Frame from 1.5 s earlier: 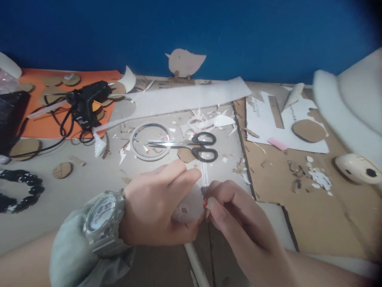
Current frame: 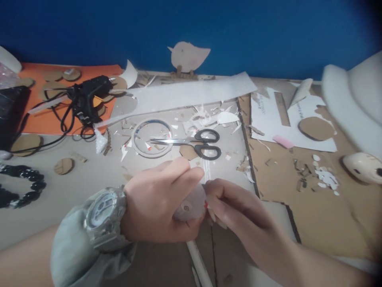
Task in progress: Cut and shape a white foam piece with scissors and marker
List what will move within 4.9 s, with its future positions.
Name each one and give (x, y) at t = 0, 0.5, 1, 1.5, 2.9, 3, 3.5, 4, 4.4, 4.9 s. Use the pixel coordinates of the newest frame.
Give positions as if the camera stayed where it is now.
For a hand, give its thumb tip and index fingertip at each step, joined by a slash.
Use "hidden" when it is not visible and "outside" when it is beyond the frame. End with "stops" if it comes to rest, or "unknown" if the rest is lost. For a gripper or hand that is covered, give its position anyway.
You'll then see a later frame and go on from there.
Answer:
left hand: (196, 207)/(200, 179) (196, 212)/(202, 184) (195, 213)/(199, 190) (195, 212)/(199, 190) (191, 219)/(202, 194) (191, 216)/(201, 192) (193, 212)/(206, 184) (194, 212)/(204, 186) (195, 210)/(199, 189) (195, 210)/(198, 188)
right hand: (209, 196)/(223, 220) (205, 198)/(217, 218) (207, 198)/(216, 219) (205, 196)/(211, 216) (205, 200)/(212, 217) (203, 198)/(212, 217) (204, 195)/(211, 214) (206, 200)/(209, 217) (205, 201)/(207, 213) (204, 203)/(204, 213)

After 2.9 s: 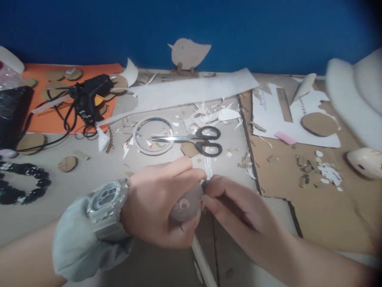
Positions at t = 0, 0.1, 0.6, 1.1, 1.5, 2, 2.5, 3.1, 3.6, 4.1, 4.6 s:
white foam bird cutout: (186, 203) (187, 203) (188, 200) (189, 200) (189, 201) (189, 200) (190, 201) (190, 193) (188, 195) (191, 197) (191, 193)
left hand: (192, 214)/(203, 190) (193, 211)/(203, 188) (195, 208)/(207, 180) (196, 207)/(205, 182) (197, 206)/(201, 185) (197, 205)/(200, 184) (198, 207)/(203, 184) (200, 205)/(212, 166) (197, 205)/(210, 180) (198, 209)/(207, 180) (200, 203)/(207, 162)
right hand: (206, 195)/(213, 212) (205, 194)/(213, 213) (205, 190)/(212, 209) (207, 196)/(210, 212) (207, 197)/(208, 208) (205, 199)/(206, 208) (205, 197)/(208, 211) (213, 185)/(219, 206) (207, 188)/(220, 211) (209, 186)/(221, 214) (207, 187)/(221, 214)

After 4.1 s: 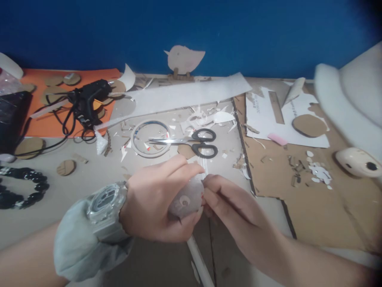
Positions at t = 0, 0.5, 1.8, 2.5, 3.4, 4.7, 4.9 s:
white foam bird cutout: (187, 198) (187, 194) (189, 187) (191, 190) (189, 192) (190, 186) (188, 178)
left hand: (194, 209)/(202, 181) (196, 203)/(202, 163) (200, 197)/(199, 156) (200, 200)/(202, 166) (200, 202)/(202, 166) (203, 203)/(205, 160) (188, 171)/(194, 154)
right hand: (204, 187)/(215, 214) (202, 188)/(216, 214) (205, 183)/(216, 211) (210, 181)/(216, 206) (205, 184)/(213, 206) (211, 184)/(220, 208) (211, 175)/(219, 201)

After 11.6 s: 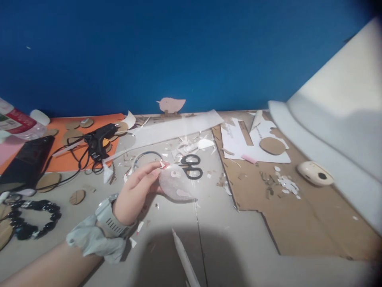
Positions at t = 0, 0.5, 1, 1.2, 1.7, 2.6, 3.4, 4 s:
white foam bird cutout: (175, 183) (175, 183) (174, 183) (173, 179) (169, 193) (168, 183) (169, 183) (170, 176)
left hand: (161, 168)/(167, 164) (162, 169)/(169, 166) (167, 170)/(163, 168) (165, 168)/(163, 167) (160, 172)/(160, 189) (137, 164)/(153, 184) (161, 172)/(172, 178) (169, 178)/(168, 173)

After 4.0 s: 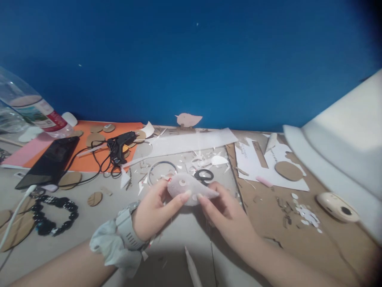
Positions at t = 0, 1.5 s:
left hand: (189, 191)/(186, 186) (179, 189)/(192, 180)
right hand: (199, 194)/(207, 204) (214, 182)/(204, 178)

